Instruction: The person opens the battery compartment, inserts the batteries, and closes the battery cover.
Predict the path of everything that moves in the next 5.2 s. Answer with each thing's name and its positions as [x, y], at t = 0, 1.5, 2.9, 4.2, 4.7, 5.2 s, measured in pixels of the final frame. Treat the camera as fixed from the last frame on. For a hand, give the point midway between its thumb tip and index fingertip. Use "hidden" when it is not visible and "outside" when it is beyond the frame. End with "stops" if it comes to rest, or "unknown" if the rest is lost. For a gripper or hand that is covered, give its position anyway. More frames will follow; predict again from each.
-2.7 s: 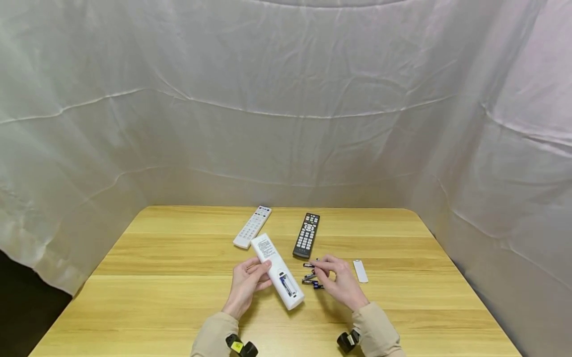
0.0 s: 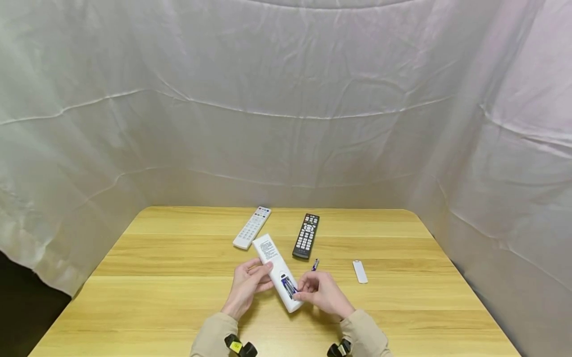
white battery cover: [360, 272] [360, 272] [356, 266] [355, 268] [351, 268] [340, 264]
right hand: [298, 295] [299, 291] [351, 262] [355, 266] [349, 265] [337, 262]

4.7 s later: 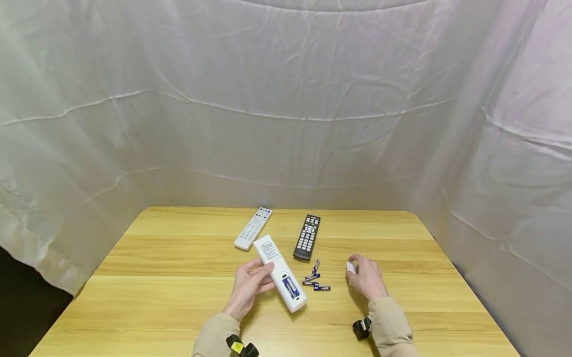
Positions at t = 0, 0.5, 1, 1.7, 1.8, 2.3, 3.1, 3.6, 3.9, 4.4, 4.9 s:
white battery cover: [352, 269] [341, 265] [319, 269] [301, 277] [299, 278] [294, 284] stops
right hand: [350, 266] [338, 263] [317, 268] [298, 275] [296, 276] [291, 281] stops

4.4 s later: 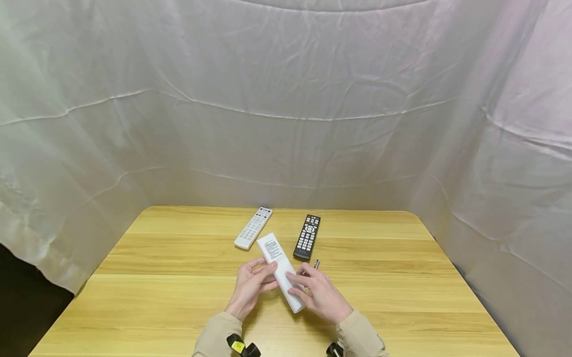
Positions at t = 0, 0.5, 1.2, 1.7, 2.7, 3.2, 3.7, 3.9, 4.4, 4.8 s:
white remote control: [282, 274] [282, 274] [279, 271] [267, 267] [219, 227] [213, 227] [209, 229] [208, 232] stops
white battery cover: [293, 288] [293, 288] [293, 285] [279, 281] hidden hidden hidden hidden hidden hidden
left hand: [276, 262] [277, 262] [275, 260] [259, 254] [221, 228] [216, 226] [214, 229] [214, 230] [214, 232] [222, 225]
right hand: [289, 283] [290, 281] [294, 273] stops

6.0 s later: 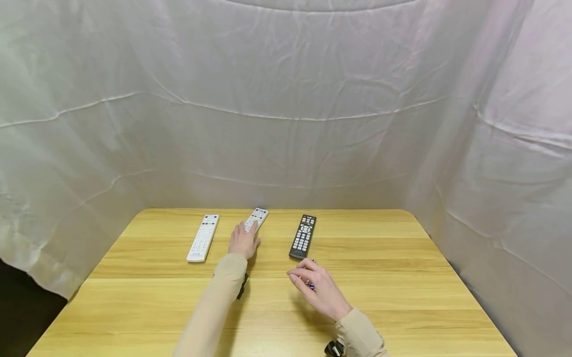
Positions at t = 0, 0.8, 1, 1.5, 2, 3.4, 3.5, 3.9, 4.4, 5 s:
white remote control: hidden [249, 231] [247, 234] [245, 237] [246, 232] [250, 252] [252, 253] [258, 261] [267, 268] [275, 273]
white battery cover: hidden hidden hidden hidden hidden [254, 268] [257, 269] [265, 277] [276, 284] [284, 288]

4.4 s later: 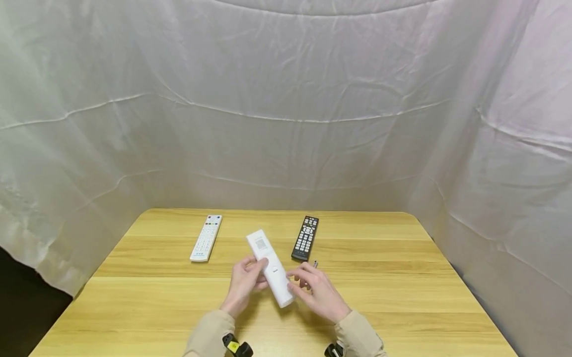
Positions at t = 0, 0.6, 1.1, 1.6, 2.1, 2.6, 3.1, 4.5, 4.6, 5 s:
white remote control: [270, 268] [278, 273] stops
white battery cover: [279, 284] [287, 288] [290, 290] [291, 290] [291, 290] [291, 291] [292, 290] [294, 287] stops
left hand: [267, 260] [275, 264] [280, 265] [281, 265] unknown

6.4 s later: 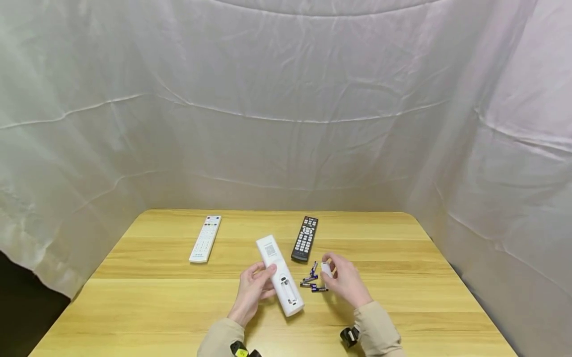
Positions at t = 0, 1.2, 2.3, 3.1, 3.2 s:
white battery cover: [326, 270] [342, 265] [347, 267] stops
right hand: [323, 270] [342, 267] [322, 283] [323, 292] [323, 292]

